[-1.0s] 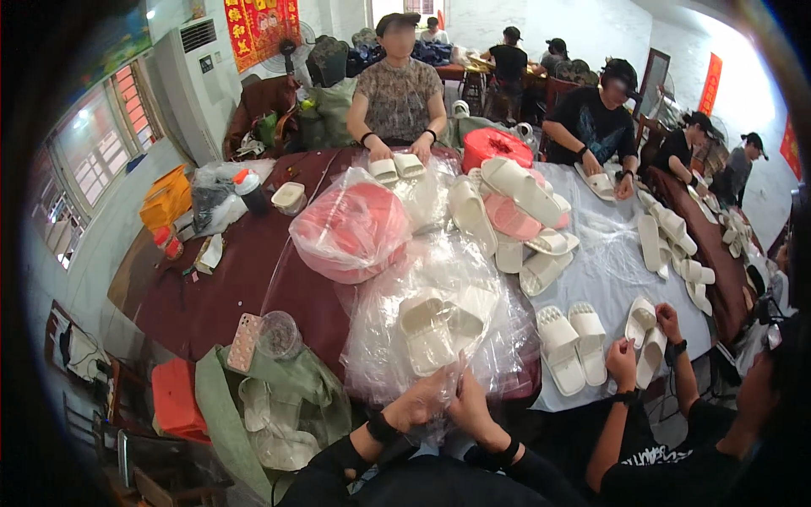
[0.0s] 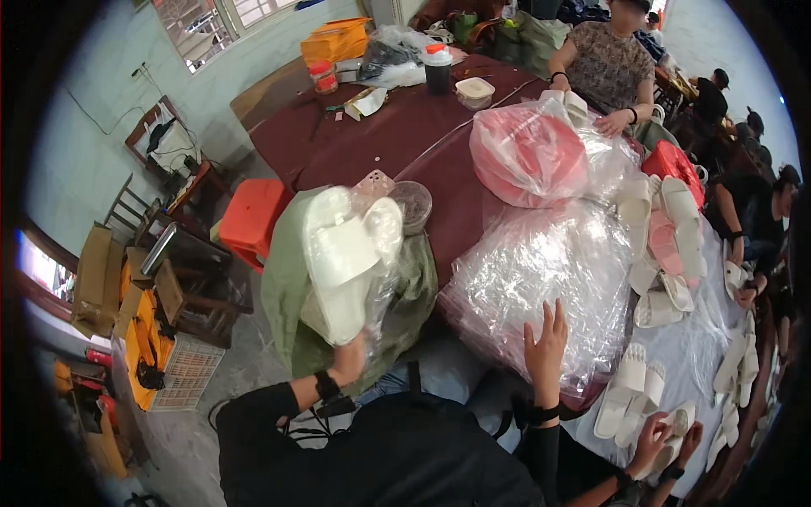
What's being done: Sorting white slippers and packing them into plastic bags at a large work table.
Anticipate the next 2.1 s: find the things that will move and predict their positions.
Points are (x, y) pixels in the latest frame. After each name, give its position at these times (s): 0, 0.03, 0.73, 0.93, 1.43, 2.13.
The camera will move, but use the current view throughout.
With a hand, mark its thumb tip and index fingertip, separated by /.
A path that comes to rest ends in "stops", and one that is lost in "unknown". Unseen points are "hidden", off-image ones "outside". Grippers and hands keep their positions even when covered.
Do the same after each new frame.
pair of white slippers in a clear plastic bag: (347, 257) (344, 262) (366, 294) (369, 290) (362, 289) (362, 289)
left hand: (368, 329)/(374, 324) (358, 333)/(363, 329) (355, 293)/(361, 278) (357, 279)/(348, 271) (343, 269)/(342, 256) (524, 317)/(530, 305)
right hand: (531, 327)/(549, 303) (532, 328)/(550, 304) (522, 333)/(544, 308) (520, 335)/(542, 312) (520, 332)/(542, 310) (514, 335)/(531, 322)

